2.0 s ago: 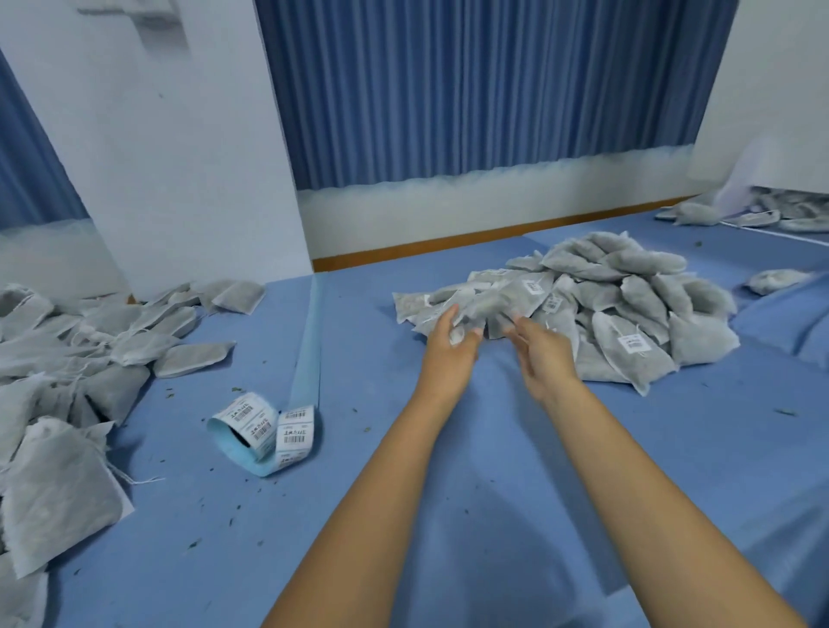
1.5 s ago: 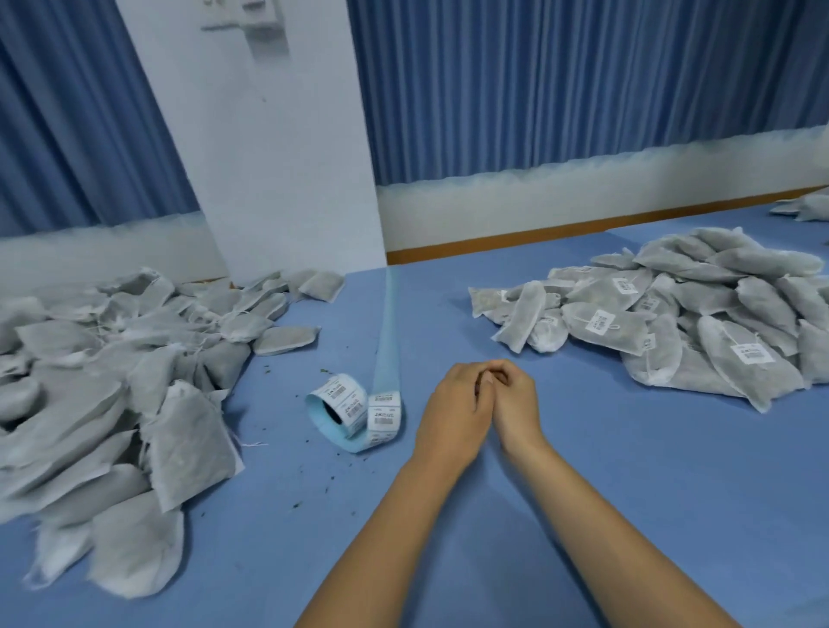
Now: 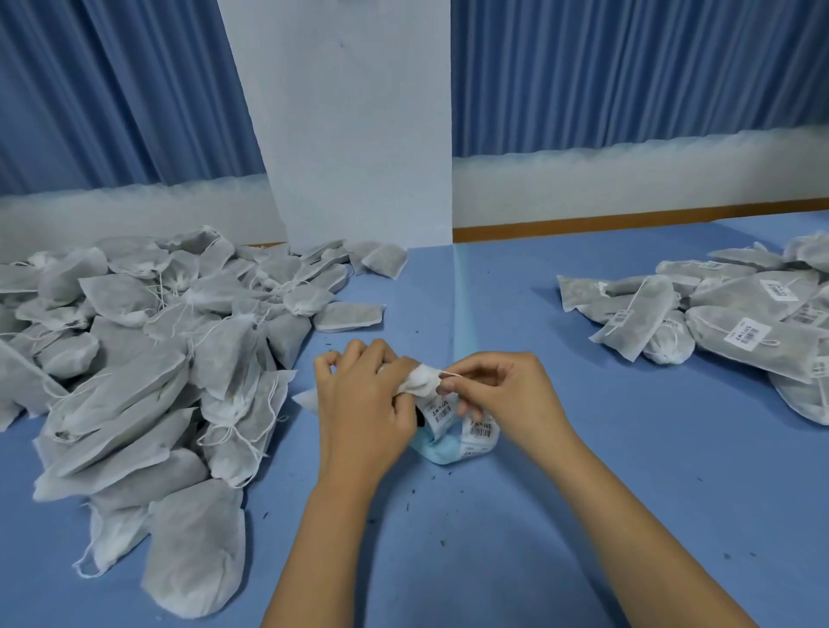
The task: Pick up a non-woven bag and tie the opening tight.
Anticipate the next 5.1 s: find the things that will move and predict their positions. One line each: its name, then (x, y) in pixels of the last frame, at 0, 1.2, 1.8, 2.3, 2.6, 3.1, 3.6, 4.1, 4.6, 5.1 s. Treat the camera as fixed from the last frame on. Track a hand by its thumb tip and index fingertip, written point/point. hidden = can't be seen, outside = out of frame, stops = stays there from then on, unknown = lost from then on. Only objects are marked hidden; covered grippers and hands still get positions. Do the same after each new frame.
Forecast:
grey non-woven drawstring bag: (376, 391) (401, 464) (401, 464) (400, 460) (408, 461) (388, 469) (384, 448) (402, 399) (376, 364) (449, 371)
left hand: (389, 388)/(413, 377) (430, 382)/(445, 364) (442, 389)/(447, 381) (422, 373)/(429, 379) (432, 381)/(445, 386) (395, 356)/(412, 386) (313, 351)/(304, 401) (375, 343)/(352, 326) (380, 355)/(358, 348) (472, 403)/(466, 385)
right hand: (442, 384)/(438, 382) (439, 395)/(436, 402) (452, 379)/(448, 389) (455, 368)/(456, 375) (439, 379)/(452, 385) (487, 356)/(489, 368) (410, 416)/(413, 425) (422, 405)/(423, 412) (491, 375)/(511, 384) (482, 418)/(477, 415)

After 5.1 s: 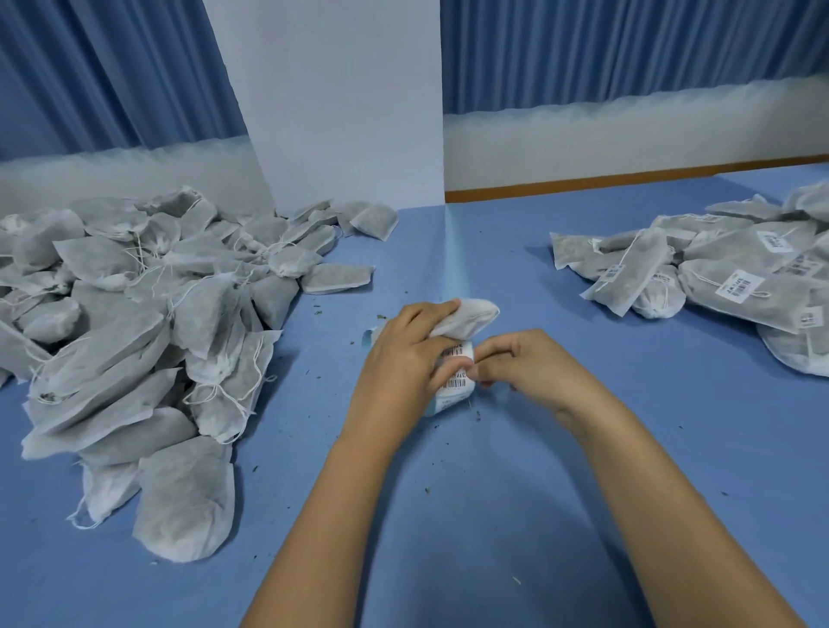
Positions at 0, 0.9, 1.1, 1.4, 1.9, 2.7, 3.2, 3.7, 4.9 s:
grey non-woven drawstring bag: (434, 326) (424, 333) (405, 313) (350, 302) (414, 309) (369, 300) (429, 301) (435, 309) (487, 342)
roll of barcode labels on blue backing: (443, 382) (441, 389) (433, 382) (415, 364) (409, 358) stops
white barcode sticker: (459, 352) (445, 357) (426, 334) (379, 307) (442, 328) (480, 302) (446, 332) (450, 332) (495, 339)
left hand: (457, 359)/(452, 340) (438, 352)/(442, 348) (406, 328)/(410, 328) (354, 298)/(374, 296) (423, 324)/(424, 322) (391, 313)/(384, 286) (453, 342)/(455, 305) (438, 331)/(444, 298) (502, 339)/(501, 295)
right hand: (467, 373)/(462, 370) (459, 369)/(441, 374) (463, 375)/(449, 379) (468, 383)/(477, 380) (451, 307)/(438, 345) (487, 293)/(498, 323) (451, 319)/(457, 341) (436, 329)/(464, 344) (513, 326)/(507, 328)

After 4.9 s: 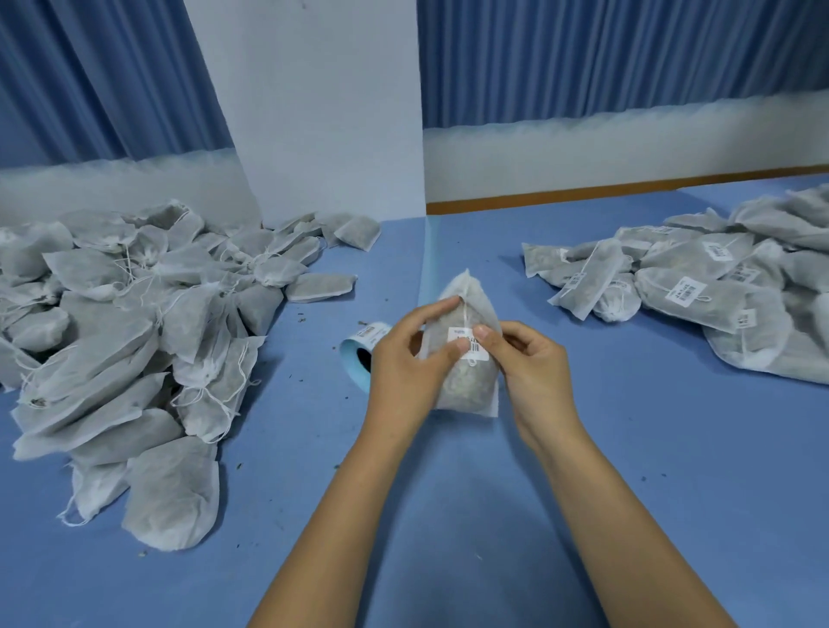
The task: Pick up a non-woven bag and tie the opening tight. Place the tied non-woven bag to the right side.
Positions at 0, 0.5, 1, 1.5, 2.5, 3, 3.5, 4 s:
grey non-woven drawstring bag: (464, 347) (556, 374) (726, 248) stops
grey non-woven drawstring bag: (218, 390) (218, 390) (218, 390) (218, 390) (346, 365) (363, 368) (351, 388) (331, 444)
white barcode sticker: (468, 343) (571, 364) (735, 256) stops
left hand: (465, 340)/(463, 301) (589, 356)/(582, 359) (624, 335)/(629, 331) (373, 358)/(361, 339) (337, 327)/(329, 322) (376, 351)/(380, 337) (375, 355)/(375, 368) (350, 365)/(369, 375)
right hand: (475, 329)/(471, 331) (621, 400)/(615, 396) (612, 346)/(601, 333) (391, 372)/(386, 366) (359, 354)/(356, 344) (391, 350)/(389, 347) (403, 345)/(402, 352) (424, 330)/(421, 335)

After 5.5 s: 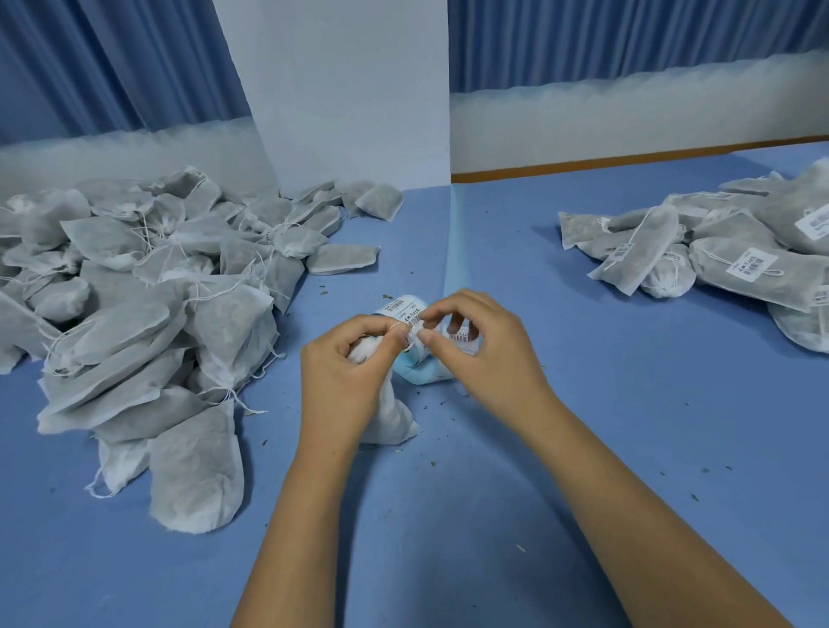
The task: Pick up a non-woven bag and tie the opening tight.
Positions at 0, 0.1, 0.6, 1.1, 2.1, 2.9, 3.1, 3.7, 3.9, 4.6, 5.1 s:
grey non-woven drawstring bag: (382, 399) (383, 401) (383, 407) (369, 408) (366, 355) (370, 279) (419, 290) (418, 305) (416, 307) (347, 288) (406, 304)
roll of barcode labels on blue backing: (417, 334) (417, 334) (417, 334) (417, 334) (417, 334) (422, 337) (441, 346) (444, 363) (442, 365) (412, 338) (398, 325)
white barcode sticker: (455, 334) (455, 334) (455, 334) (455, 334) (455, 334) (455, 334) (455, 334) (463, 340) (458, 342) (390, 298) (449, 311)
left hand: (402, 331)/(404, 338) (403, 330)/(410, 338) (409, 332)/(420, 336) (393, 329)/(405, 343) (314, 293)/(316, 275) (385, 303)/(416, 289) (416, 310)/(436, 296) (444, 339)/(439, 336) (443, 339)/(440, 333) (370, 297)/(374, 294) (430, 309)/(435, 301)
right hand: (422, 329)/(424, 329) (417, 325)/(424, 328) (431, 327)/(435, 337) (461, 311)/(458, 316) (398, 358)/(401, 362) (457, 354)/(456, 350) (453, 359)/(447, 344) (462, 341)/(460, 361) (462, 344)/(462, 363) (470, 359)/(467, 375) (460, 287)/(452, 338)

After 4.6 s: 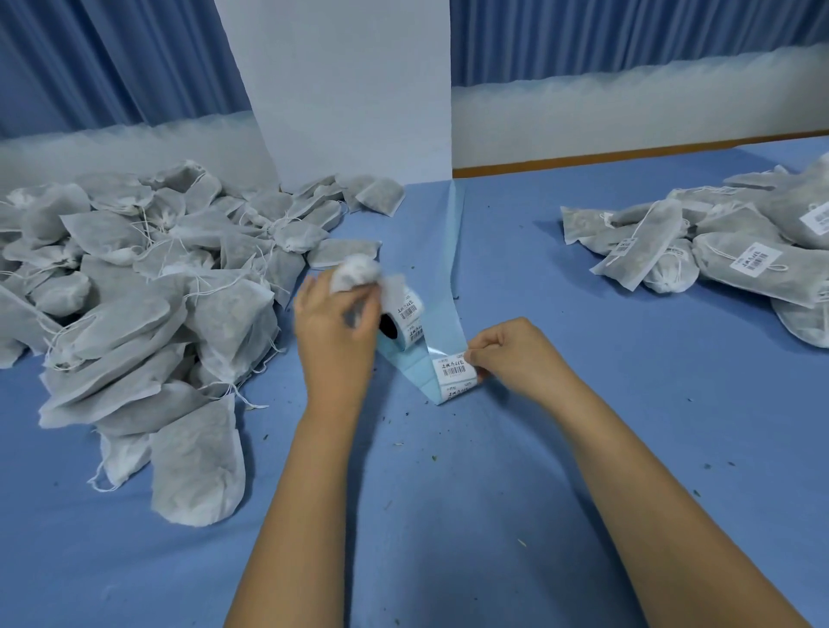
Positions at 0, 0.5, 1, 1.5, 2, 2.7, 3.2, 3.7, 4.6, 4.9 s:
grey non-woven drawstring bag: (347, 282) (407, 299) (398, 310) (442, 334) (438, 336) (429, 361) (452, 345) (450, 337) (410, 353) (414, 354)
white barcode sticker: (391, 291) (451, 306) (491, 297) (466, 299) (486, 262) (461, 276) (499, 272) (506, 280) (436, 317) (423, 344)
left hand: (371, 291)/(375, 288) (432, 304)/(436, 295) (416, 296)/(419, 283) (424, 311)/(454, 283) (427, 313)/(423, 264) (368, 293)/(373, 261) (407, 320)/(438, 294) (409, 316)/(427, 273) (414, 309)/(379, 286) (427, 309)/(392, 284)
right hand: (471, 354)/(468, 370) (461, 282)/(453, 333) (499, 291)/(485, 313) (469, 289)/(466, 322) (433, 327)/(467, 284) (422, 360)/(449, 296) (448, 322)/(475, 282) (447, 315)/(479, 287) (433, 320)/(431, 335) (417, 341)/(423, 362)

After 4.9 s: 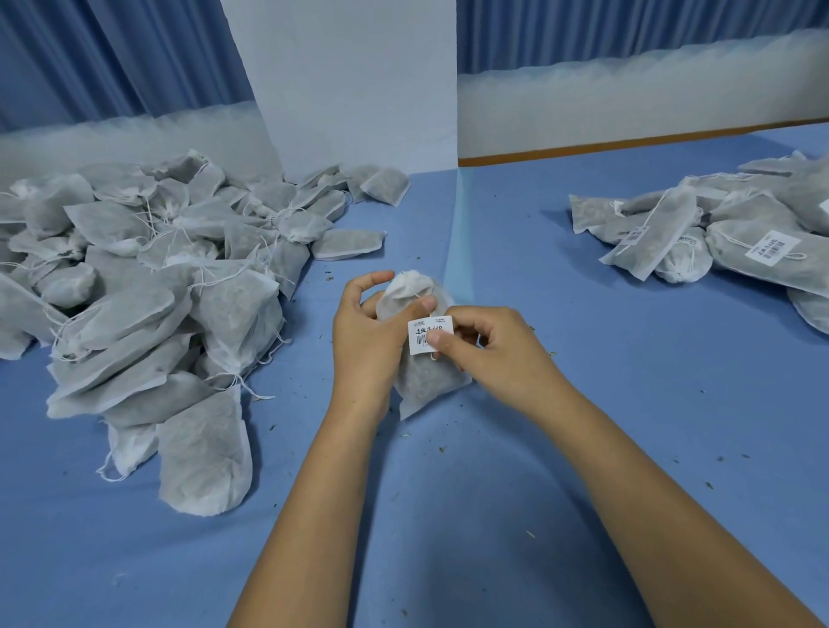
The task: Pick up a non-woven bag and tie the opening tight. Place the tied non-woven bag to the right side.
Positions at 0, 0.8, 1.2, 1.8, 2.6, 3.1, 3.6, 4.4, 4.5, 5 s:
grey non-woven drawstring bag: (421, 344) (437, 342) (437, 341) (508, 331) outside outside hidden hidden hidden hidden
grey non-woven drawstring bag: hidden hidden hidden hidden hidden hidden hidden (376, 319) (399, 326) (426, 339)
white barcode sticker: (430, 334) (446, 328) (443, 322) (517, 311) outside outside hidden hidden hidden hidden
left hand: (434, 299)/(398, 273) (435, 286)/(412, 271) (435, 294)/(417, 291) (512, 308)/(487, 288) outside/(781, 247) (613, 309)/(620, 298) (284, 335)/(259, 315) (320, 350)/(354, 326) (311, 348)/(358, 320) (425, 285)/(442, 279)
right hand: (424, 331)/(431, 352) (435, 323)/(453, 320) (451, 312)/(449, 313) (531, 320)/(526, 330) outside (598, 321)/(591, 321) (339, 386)/(330, 387) (397, 282)/(361, 292) (401, 300)/(391, 304) (434, 293)/(443, 288)

